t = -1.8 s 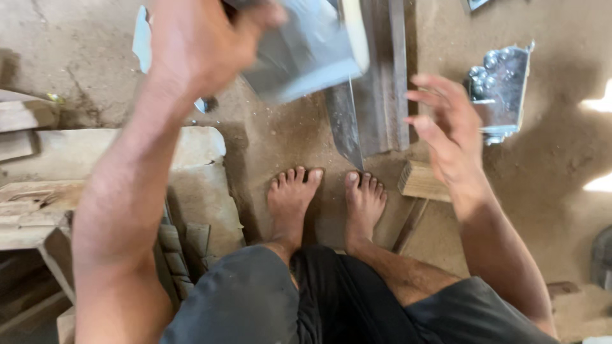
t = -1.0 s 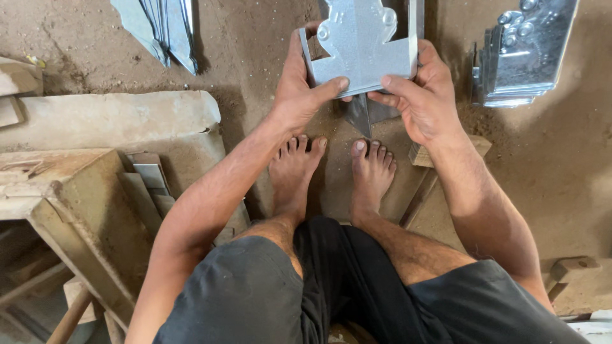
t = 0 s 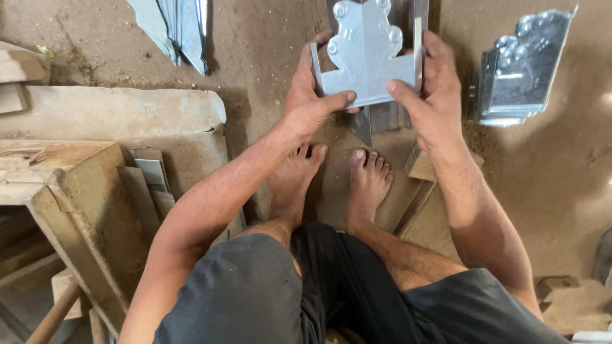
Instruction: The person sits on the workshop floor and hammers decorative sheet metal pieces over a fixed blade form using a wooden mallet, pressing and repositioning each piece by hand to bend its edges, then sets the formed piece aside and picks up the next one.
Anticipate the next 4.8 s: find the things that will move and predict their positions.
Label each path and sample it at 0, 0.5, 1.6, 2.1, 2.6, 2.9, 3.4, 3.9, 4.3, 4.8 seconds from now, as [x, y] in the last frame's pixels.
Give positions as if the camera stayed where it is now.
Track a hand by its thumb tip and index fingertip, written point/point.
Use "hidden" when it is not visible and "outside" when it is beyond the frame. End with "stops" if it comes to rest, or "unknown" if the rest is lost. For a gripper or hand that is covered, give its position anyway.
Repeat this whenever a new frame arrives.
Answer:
wooden mallet: [426, 180] [426, 180] [426, 180] [426, 180] [426, 180] [426, 180] [426, 180] [426, 180] [442, 171] [451, 167]
left hand: [352, 97]/[331, 33] [357, 95]/[336, 39] [351, 80]/[339, 49] [356, 75]/[344, 49] [354, 75]/[340, 46] [377, 14]/outside [385, 56]/outside [354, 38]/[342, 9] [364, 83]/[347, 28] [369, 81]/[352, 20]
right hand: [390, 82]/[423, 31] [358, 30]/outside [360, 30]/[368, 5] [362, 26]/[370, 4] [359, 26]/outside [368, 18]/[378, 1] [352, 29]/outside [418, 56]/[445, 28] [411, 195]/[448, 185] [434, 203]/[447, 196]

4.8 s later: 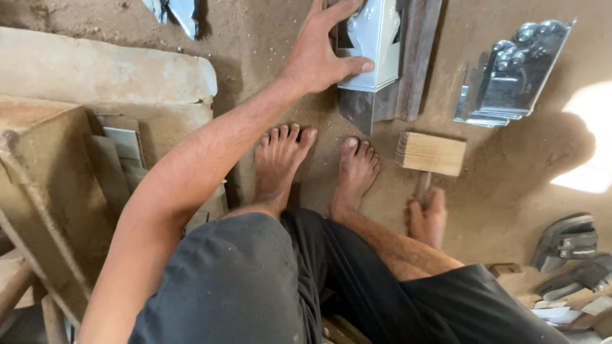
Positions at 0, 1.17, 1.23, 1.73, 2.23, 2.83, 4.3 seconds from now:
embossed sheet metal piece: [372, 43] [362, 55] [368, 50] [379, 53] [367, 65] [370, 66] [430, 74]
wooden mallet: [430, 162] [440, 50] [509, 35] [524, 90] [499, 108] [554, 173] [419, 167]
left hand: [367, 69]/[357, 2] [358, 76]/[349, 10] [356, 77]/[348, 9] [379, 60]/[334, 5] [363, 67]/[354, 10] [362, 84]/[341, 15] [295, 80]/[294, 75]
right hand: [411, 196]/[423, 190] [437, 131]/[432, 135] [459, 122]/[439, 128] [471, 146]/[445, 153] [446, 166]/[429, 174] [461, 172]/[451, 159] [449, 75]/[447, 39]

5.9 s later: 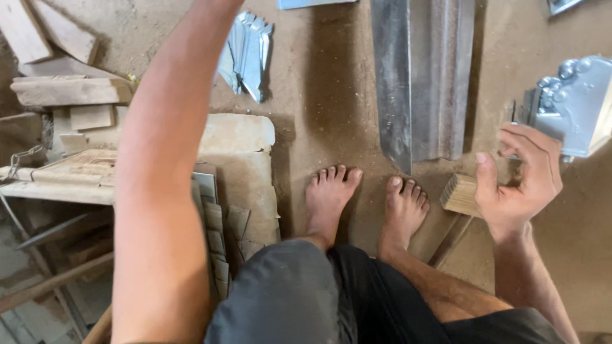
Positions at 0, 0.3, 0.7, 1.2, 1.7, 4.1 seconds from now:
right hand: [482, 147]/[504, 134] [488, 154]/[496, 148] [483, 150]/[491, 140] [429, 116]/[432, 99] [425, 115]/[435, 100] unknown

